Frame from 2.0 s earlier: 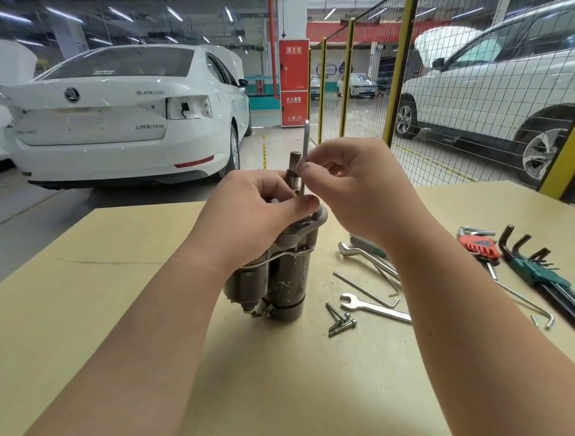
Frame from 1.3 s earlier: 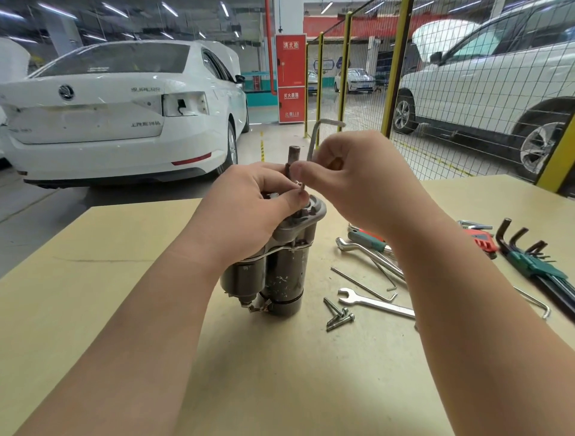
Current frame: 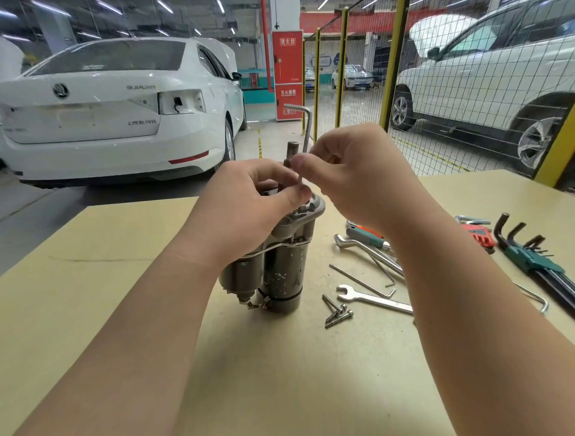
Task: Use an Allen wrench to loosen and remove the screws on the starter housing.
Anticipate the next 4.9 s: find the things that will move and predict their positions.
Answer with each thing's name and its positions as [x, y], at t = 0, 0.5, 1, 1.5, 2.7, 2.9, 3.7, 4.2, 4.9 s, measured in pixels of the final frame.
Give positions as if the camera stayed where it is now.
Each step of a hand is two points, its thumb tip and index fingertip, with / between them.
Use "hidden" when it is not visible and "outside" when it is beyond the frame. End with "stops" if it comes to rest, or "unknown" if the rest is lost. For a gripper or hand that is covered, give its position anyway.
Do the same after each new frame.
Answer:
silver L-shaped Allen wrench: [305, 144] [307, 147] [306, 145] [313, 141] [318, 232] [323, 230] [372, 311] [363, 328] hidden
black starter motor body with solenoid: [272, 257] [272, 257] [272, 257] [273, 257] [271, 258] [271, 261] [280, 261] [272, 285] [230, 300]
gray cast metal starter housing: [295, 218] [294, 217] [294, 220] [296, 216] [284, 221] [286, 224] [276, 218] [271, 254] [134, 329]
left hand: [309, 187]/[309, 183] [305, 186]/[317, 190] [315, 194]/[300, 199] [319, 190]/[311, 194] [300, 206]/[299, 209] [304, 190]/[301, 198] [272, 162]/[282, 149] [290, 166]/[287, 184] [133, 225]/[157, 243]
right hand: [290, 155]/[307, 179] [289, 161]/[285, 173] [287, 160]/[308, 186] [295, 156]/[285, 165] [288, 234]/[303, 189] [291, 229]/[304, 186] [379, 325]/[396, 332] [362, 281]/[360, 293] [311, 282]/[315, 261]

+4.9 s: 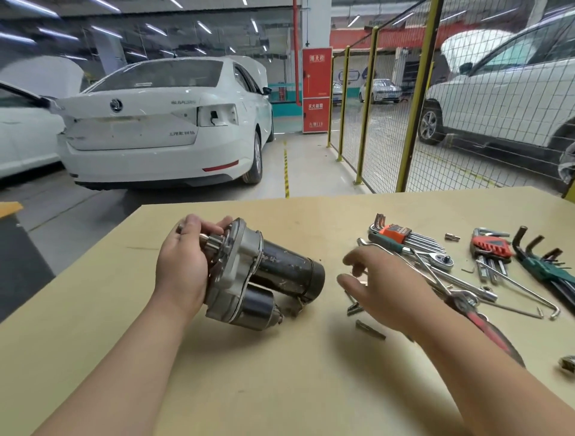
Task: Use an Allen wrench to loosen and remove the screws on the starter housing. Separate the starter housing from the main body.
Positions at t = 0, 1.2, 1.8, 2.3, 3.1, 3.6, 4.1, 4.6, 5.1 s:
black starter motor body with solenoid: [270, 280] [281, 284] [280, 282] [266, 330] [268, 330] [280, 342] [288, 344] [288, 345] [297, 315]
gray cast metal starter housing: [231, 270] [161, 272] [167, 329] stops
left hand: [199, 216]/[218, 230] [206, 312]/[169, 229] [271, 316]/[235, 248] [259, 294]/[242, 297] [208, 300]/[221, 305] [240, 318]/[243, 301] [294, 415]/[289, 338] [298, 417]/[288, 341] [300, 331]/[300, 298]
right hand: [336, 272]/[340, 256] [282, 308]/[295, 249] [278, 305]/[286, 246] [265, 308]/[270, 274] [338, 320]/[334, 285] [351, 337]/[340, 313] [308, 391]/[315, 367] [311, 389]/[317, 366] [308, 301]/[309, 301]

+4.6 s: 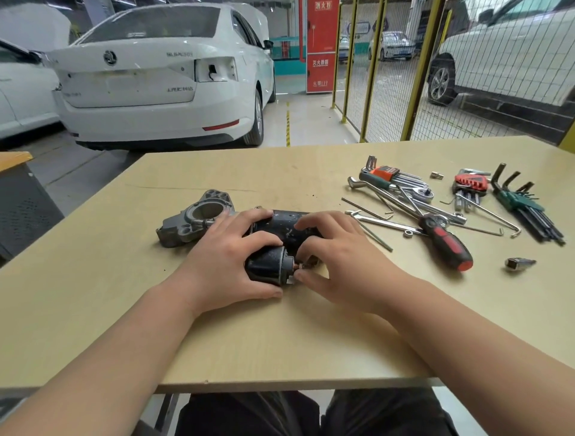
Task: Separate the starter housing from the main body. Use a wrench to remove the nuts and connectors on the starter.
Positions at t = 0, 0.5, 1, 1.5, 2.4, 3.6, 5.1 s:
black starter motor body with solenoid: [279, 245] [287, 220] [292, 203] [288, 197] [289, 191] [291, 190] [281, 221]
silver open-end wrench: [388, 225] [388, 225] [388, 225] [388, 225] [388, 225] [388, 225] [346, 157]
left hand: [286, 293]/[279, 245] [288, 226]/[289, 208] [289, 201]/[290, 193] [300, 168]/[292, 185] [302, 150]/[288, 172] [302, 149]/[288, 160] [287, 172]/[274, 184]
right hand: [296, 275]/[303, 261] [296, 210]/[298, 213] [313, 164]/[306, 175] [310, 178]/[313, 181] [341, 173]/[334, 188] [355, 185]/[345, 183] [357, 139]/[349, 137]

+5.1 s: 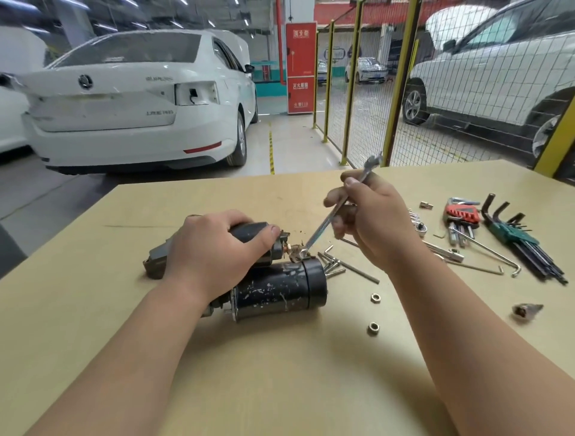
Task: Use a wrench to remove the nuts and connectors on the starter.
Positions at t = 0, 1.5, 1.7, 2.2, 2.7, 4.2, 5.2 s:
black starter motor body with solenoid: [268, 277] [269, 281] [270, 281] [271, 279] [269, 283] [271, 280] [264, 235]
silver open-end wrench: [340, 207] [311, 205] [310, 209] [325, 193] [395, 257] [307, 204] [304, 169]
left hand: [273, 223]/[258, 232] [272, 226]/[268, 234] [274, 228]/[267, 233] [273, 226]/[267, 231] [275, 228]/[269, 234] [278, 234]/[267, 230] [269, 194]/[264, 198]
right hand: [348, 180]/[340, 178] [315, 188]/[311, 194] [316, 196]/[311, 197] [323, 160]/[321, 166] [343, 223]/[338, 264] [288, 196]/[298, 212] [289, 165]/[295, 178]

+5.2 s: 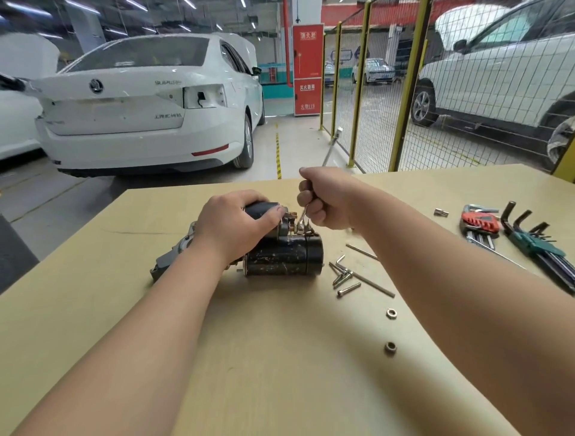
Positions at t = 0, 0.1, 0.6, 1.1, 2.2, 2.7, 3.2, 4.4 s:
silver open-end wrench: [318, 180] [313, 173] [357, 225] [337, 289] [314, 184] [377, 246] [316, 182] [318, 192]
right hand: [300, 172]/[306, 187] [293, 168]/[299, 186] [319, 206]/[310, 237] [301, 268]/[309, 270] [296, 175]/[297, 195] [337, 225]/[333, 249] [299, 170]/[303, 190] [299, 182]/[304, 201]

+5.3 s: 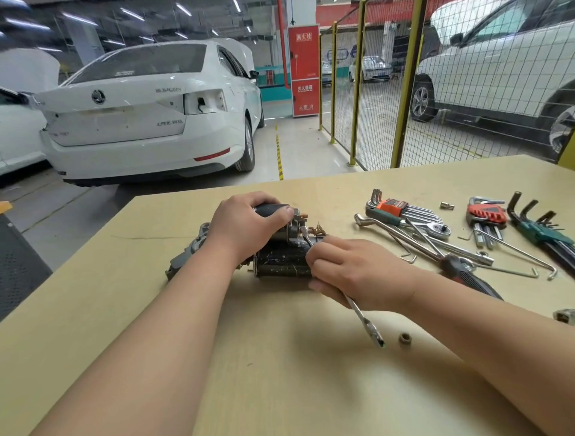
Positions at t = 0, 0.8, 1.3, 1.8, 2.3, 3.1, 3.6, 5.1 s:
silver open-end wrench: [340, 286] [315, 292] [341, 178] [316, 175] [360, 217] [336, 279] [321, 296] [329, 177]
right hand: [308, 272]/[323, 270] [298, 288]/[310, 280] [326, 162]/[328, 184] [297, 155]/[305, 179] [328, 199]/[333, 241] [298, 269]/[306, 271] [298, 295]/[313, 287] [309, 164]/[317, 182]

